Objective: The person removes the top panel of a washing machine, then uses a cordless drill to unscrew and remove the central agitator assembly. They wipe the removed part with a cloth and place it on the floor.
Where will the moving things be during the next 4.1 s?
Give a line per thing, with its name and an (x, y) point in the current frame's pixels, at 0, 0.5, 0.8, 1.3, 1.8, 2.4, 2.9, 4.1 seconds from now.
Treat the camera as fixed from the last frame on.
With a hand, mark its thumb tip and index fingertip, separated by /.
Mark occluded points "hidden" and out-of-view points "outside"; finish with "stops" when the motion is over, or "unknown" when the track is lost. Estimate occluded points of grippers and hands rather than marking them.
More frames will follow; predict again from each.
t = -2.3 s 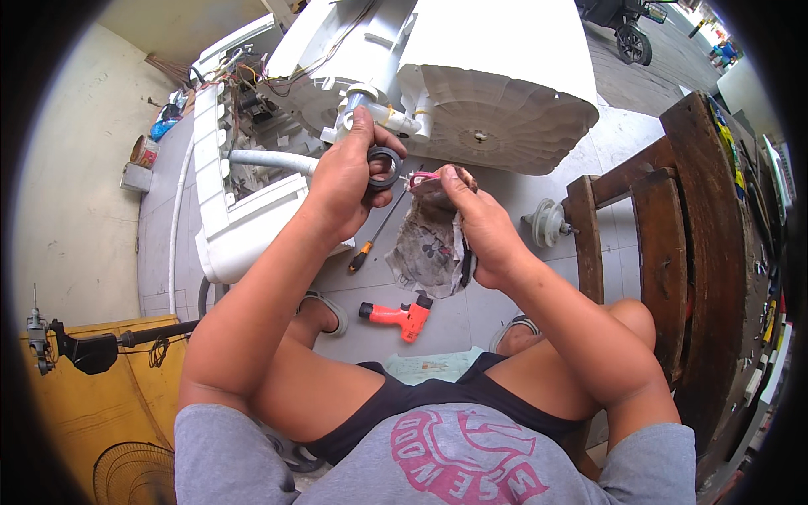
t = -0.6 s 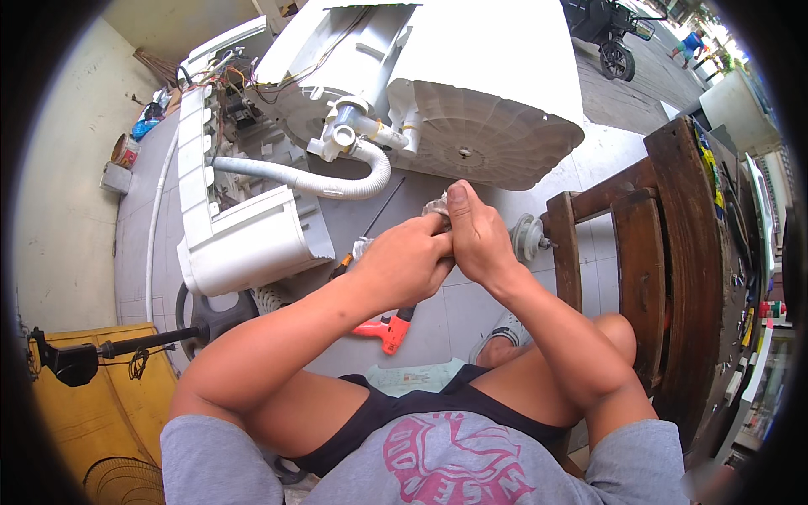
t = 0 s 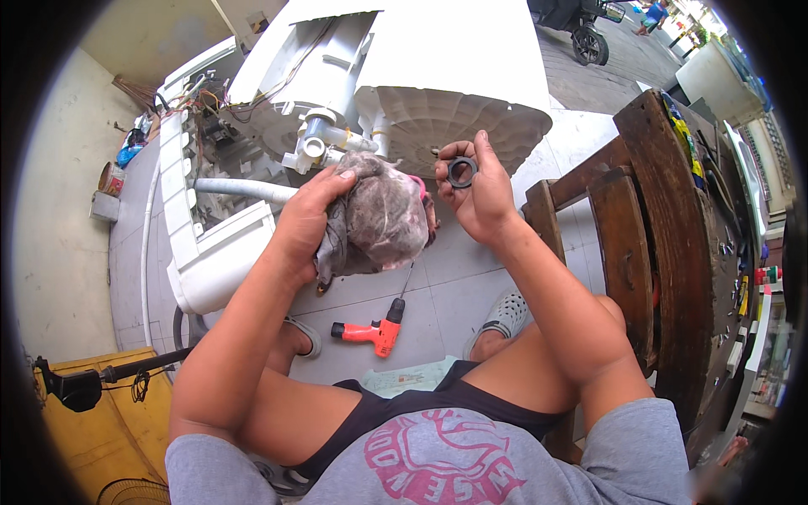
dirty gray cloth: (376, 217) (430, 193) (422, 266) (481, 189) (491, 178) (442, 105) (432, 148) (464, 224)
left hand: (352, 176)/(373, 172) (432, 243)/(450, 219) (417, 202)/(448, 199) (476, 244)/(496, 187) (484, 188)/(493, 168) (469, 157)/(457, 103) (446, 134)/(442, 159) (464, 236)/(471, 204)
right hand: (476, 136)/(441, 155) (454, 164)/(427, 182) (457, 165)/(448, 169) (469, 149)/(436, 147) (544, 110)/(480, 104) (521, 123)/(456, 96) (449, 159)/(405, 153) (478, 172)/(448, 186)

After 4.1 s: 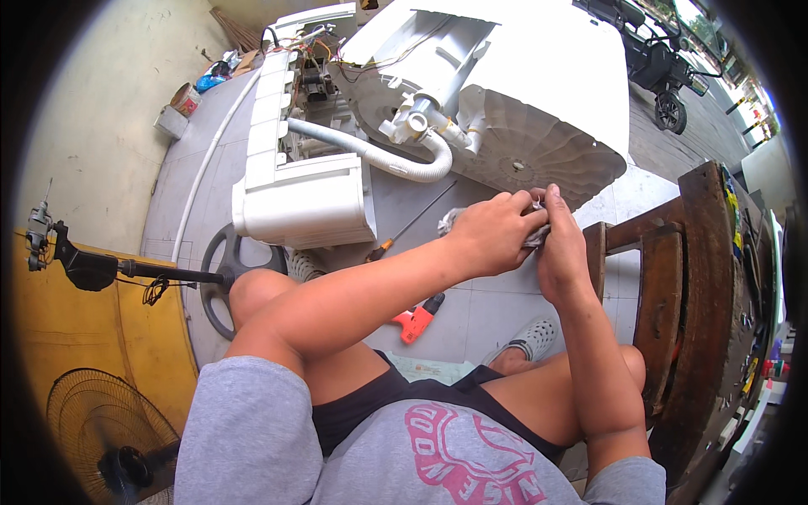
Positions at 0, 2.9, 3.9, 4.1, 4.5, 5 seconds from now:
dirty gray cloth: (535, 230) hidden hidden (522, 213) (480, 227) (507, 185)
left hand: (532, 241)/(546, 214) (527, 213)/(523, 192) unknown

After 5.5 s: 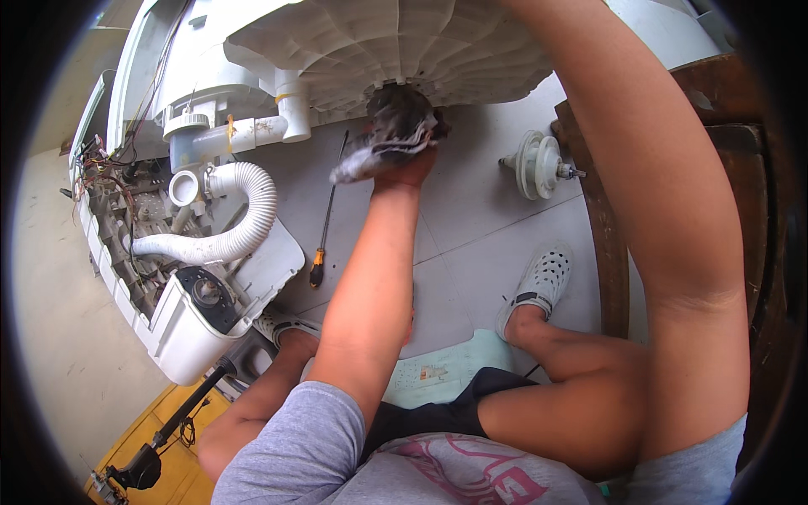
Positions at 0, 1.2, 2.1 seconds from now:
dirty gray cloth: (394, 130) (457, 229) (457, 229)
black rubber seal ring: hidden (456, 344) (225, 195)
left hand: (379, 103)/(400, 88) (327, 466)/(195, 404) (214, 155)/(225, 168)
right hand: outside (748, 244)/(365, 247) unknown

